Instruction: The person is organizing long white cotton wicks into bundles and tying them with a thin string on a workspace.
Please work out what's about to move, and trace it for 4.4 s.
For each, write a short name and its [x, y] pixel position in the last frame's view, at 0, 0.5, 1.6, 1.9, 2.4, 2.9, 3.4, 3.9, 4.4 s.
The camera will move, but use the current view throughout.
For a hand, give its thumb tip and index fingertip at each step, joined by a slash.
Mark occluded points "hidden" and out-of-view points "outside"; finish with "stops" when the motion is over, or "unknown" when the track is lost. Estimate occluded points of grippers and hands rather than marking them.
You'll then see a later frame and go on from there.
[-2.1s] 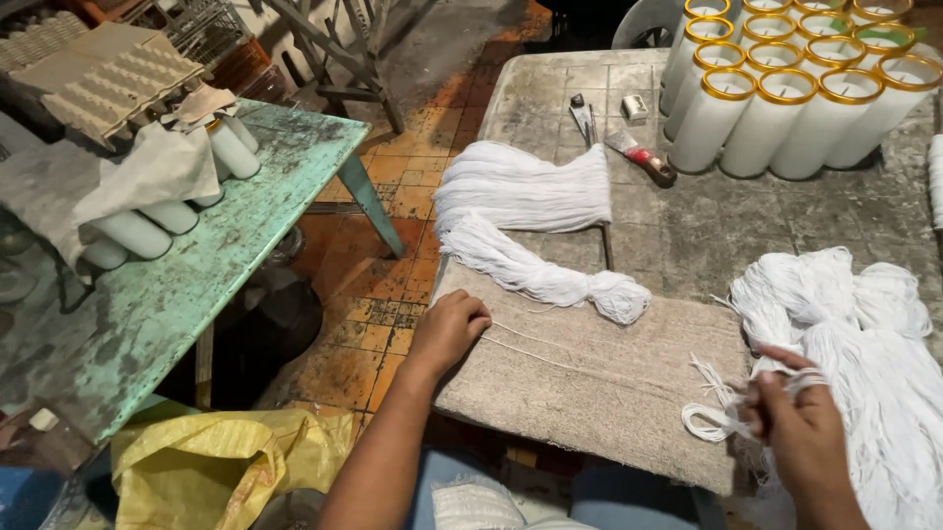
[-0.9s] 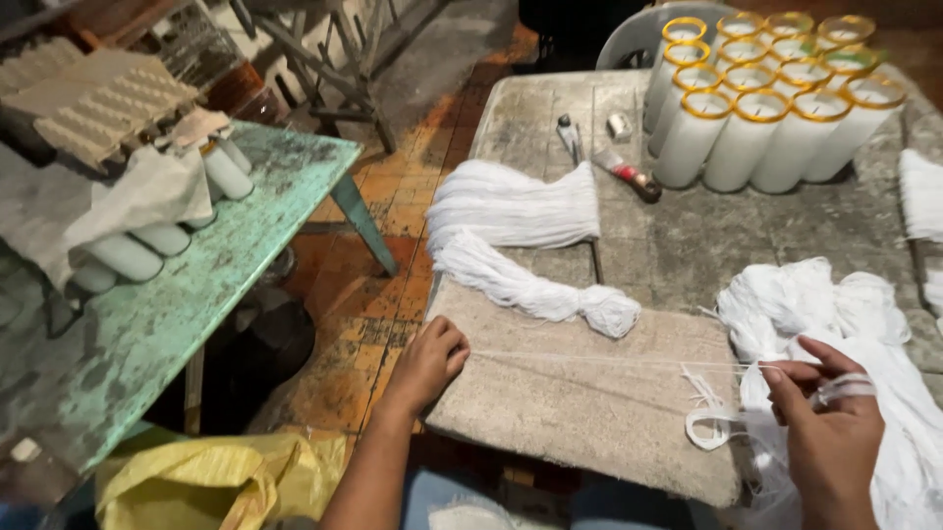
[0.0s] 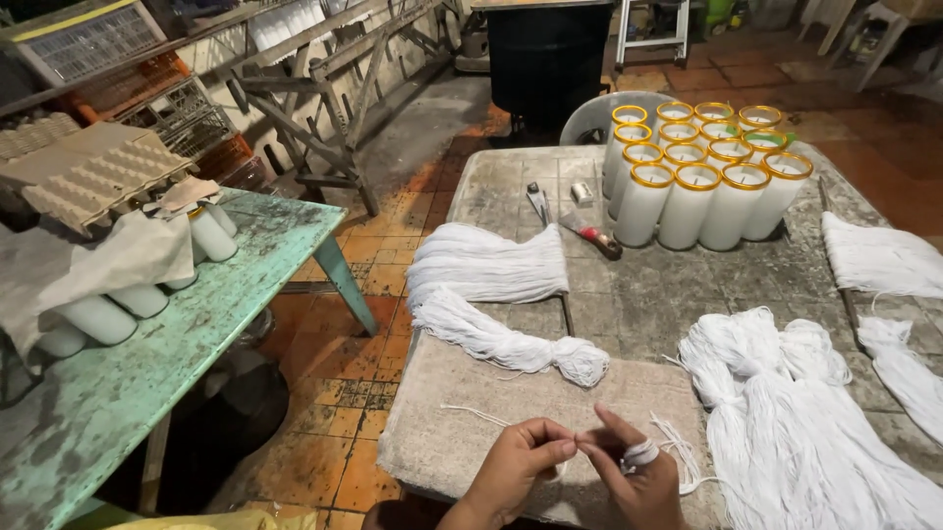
thin white string: [494, 420] [484, 415] [493, 413] [590, 444] hidden hidden hidden hidden [577, 425]
small bunch of looped white wicks: [642, 453] [613, 450] [613, 446] [717, 434] [688, 421] [665, 429] [730, 416] [674, 431] [675, 471]
left hand: [577, 445]/[571, 443] [571, 434]/[568, 433] [577, 434]/[577, 431] [593, 446]/[590, 446] [572, 376]/[570, 368] [568, 376]/[565, 369] [559, 360]/[563, 356] [621, 401]/[637, 378] [483, 407]/[481, 416]
right hand: [586, 451]/[599, 410] [575, 445]/[577, 441] [607, 445]/[607, 462] [764, 418]/[737, 374] [615, 372]/[609, 362] [578, 379]/[575, 369] [744, 372]/[741, 366] [642, 439]/[631, 431] [675, 433]/[672, 436]

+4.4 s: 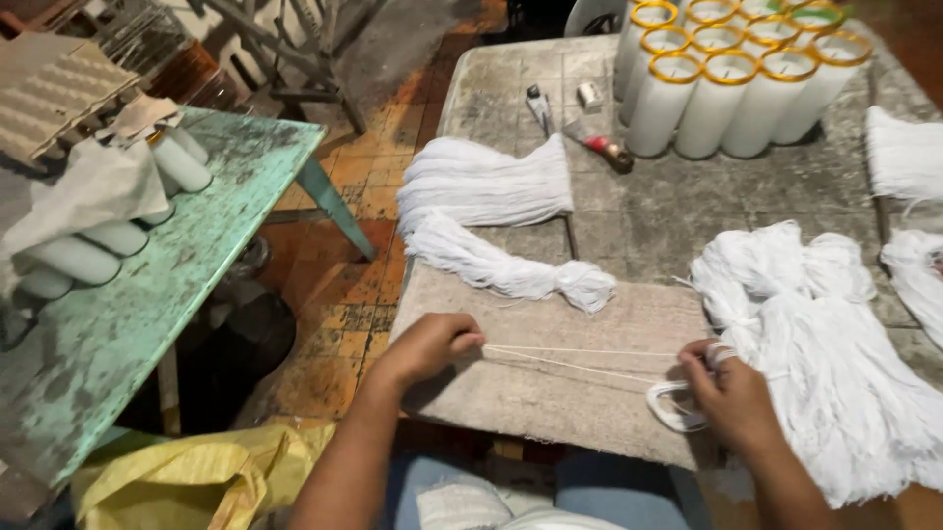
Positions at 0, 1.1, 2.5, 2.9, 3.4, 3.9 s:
thin white string: [582, 353] [578, 360] [559, 378] [569, 381] [503, 360] [578, 373]
small bunch of looped white wicks: [682, 395] [705, 395] [669, 388] [688, 395] [670, 405] [680, 399]
left hand: [482, 340]/[480, 348] [452, 338]/[452, 340] [530, 344]/[546, 329] [575, 379]/[584, 364] [586, 396]/[591, 394] [583, 382]/[581, 381]
right hand: [685, 358]/[681, 360] [725, 342]/[722, 347] [601, 378]/[603, 341] [593, 379]/[606, 340] [572, 385]/[565, 382] [602, 372]/[595, 374]

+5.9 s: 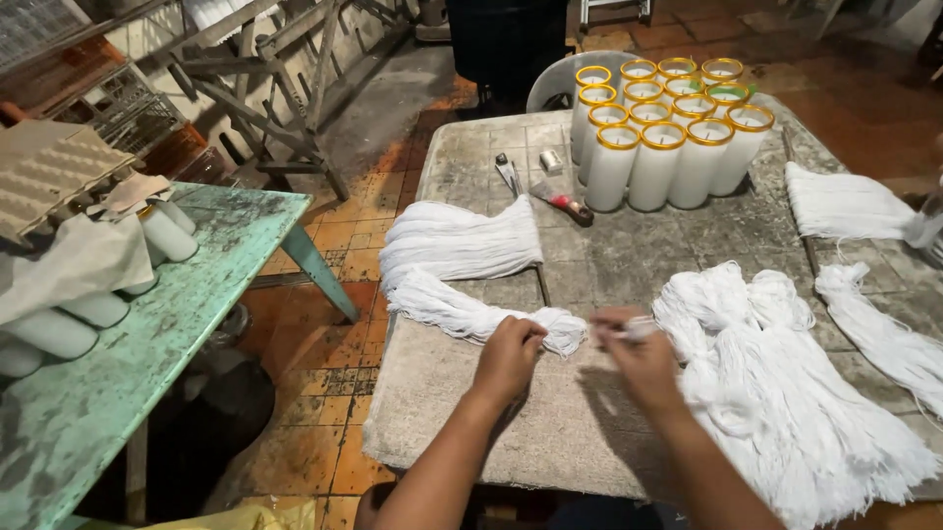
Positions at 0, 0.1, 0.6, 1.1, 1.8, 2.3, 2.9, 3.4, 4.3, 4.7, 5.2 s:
thin white string: hidden hidden hidden hidden [588, 359] [568, 372] [555, 392] [552, 392] [561, 390] [500, 403] [493, 407]
small bunch of looped white wicks: [670, 361] [659, 387] [644, 387] [651, 389] [661, 373] [669, 413] [674, 420] [671, 423] [687, 413] [651, 422] [657, 434]
left hand: [540, 340]/[542, 335] [542, 337]/[545, 330] [547, 348]/[545, 344] [533, 338]/[540, 326] [561, 343]/[577, 331] [494, 382]/[500, 390] [443, 373]/[441, 367] [438, 382]/[437, 383] [455, 398]/[452, 393] [574, 414]/[583, 394] [581, 450]/[584, 448]
right hand: [595, 334]/[592, 322] [571, 344]/[566, 334] [557, 352]/[553, 333] [564, 352]/[566, 356] [613, 371]/[611, 397] [657, 367]/[652, 375] [678, 377]/[677, 391] [675, 377]/[672, 391] [689, 381]/[692, 375] [583, 410]/[580, 407] [563, 435]/[578, 447]

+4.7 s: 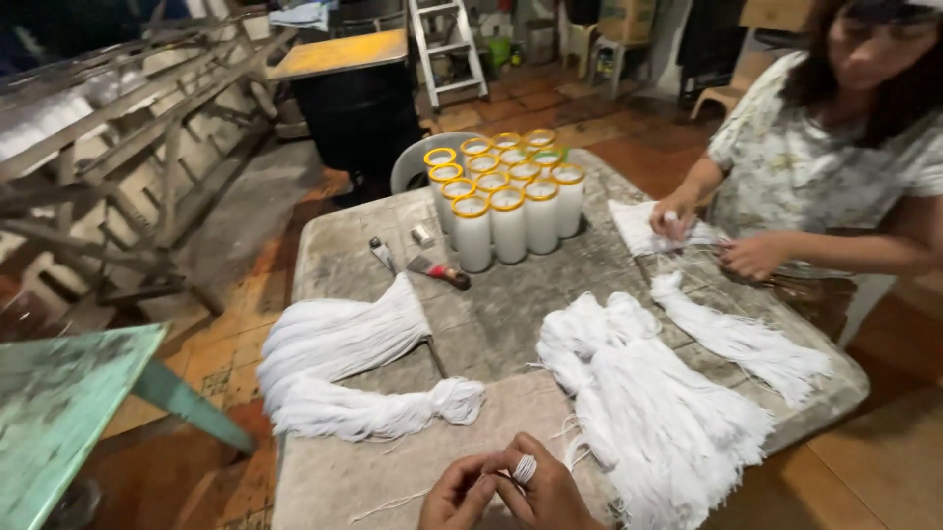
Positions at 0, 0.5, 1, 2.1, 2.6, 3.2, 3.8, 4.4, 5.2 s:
thin white string: [413, 496] [408, 502] [470, 488] [483, 490] [520, 459] hidden hidden hidden [458, 479]
small bunch of looped white wicks: [553, 464] [566, 472] [565, 470] [559, 478] [636, 405] [554, 410] [572, 419] [652, 372] [583, 483]
left hand: [490, 480]/[494, 455] [504, 515]/[505, 512] [480, 492]/[479, 492] [479, 488]/[480, 480] [472, 489]/[471, 490] [438, 409]/[437, 400] [444, 416]/[437, 393] [457, 415]/[449, 395] [328, 503]/[329, 512]
right hand: [491, 474]/[488, 472] [484, 506]/[501, 513] [491, 480]/[493, 487] [494, 525]/[460, 454] [696, 354]/[702, 330] [485, 391]/[479, 380] [480, 393]/[479, 394] [636, 352]/[636, 367] [582, 418]/[591, 419]

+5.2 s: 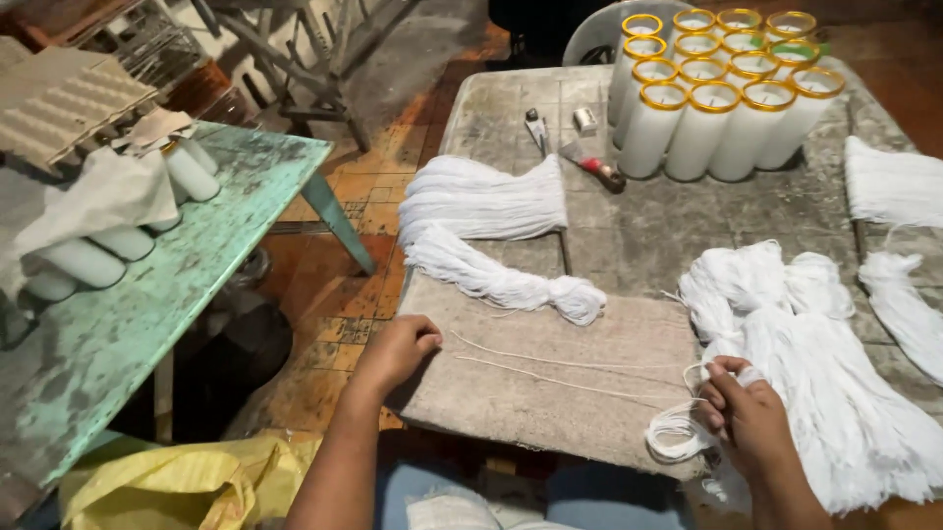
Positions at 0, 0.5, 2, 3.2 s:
thin white string: [560, 365] [568, 366] [593, 370] [521, 377]
small bunch of looped white wicks: [685, 423] [682, 426] [652, 416] [691, 432]
left hand: [442, 336]/[440, 343] [452, 336]/[449, 334] [565, 359]/[568, 364] [483, 318]/[484, 319]
right hand: [712, 364]/[723, 370] [715, 366]/[727, 374] [617, 369]/[599, 348] [699, 357]/[687, 347]

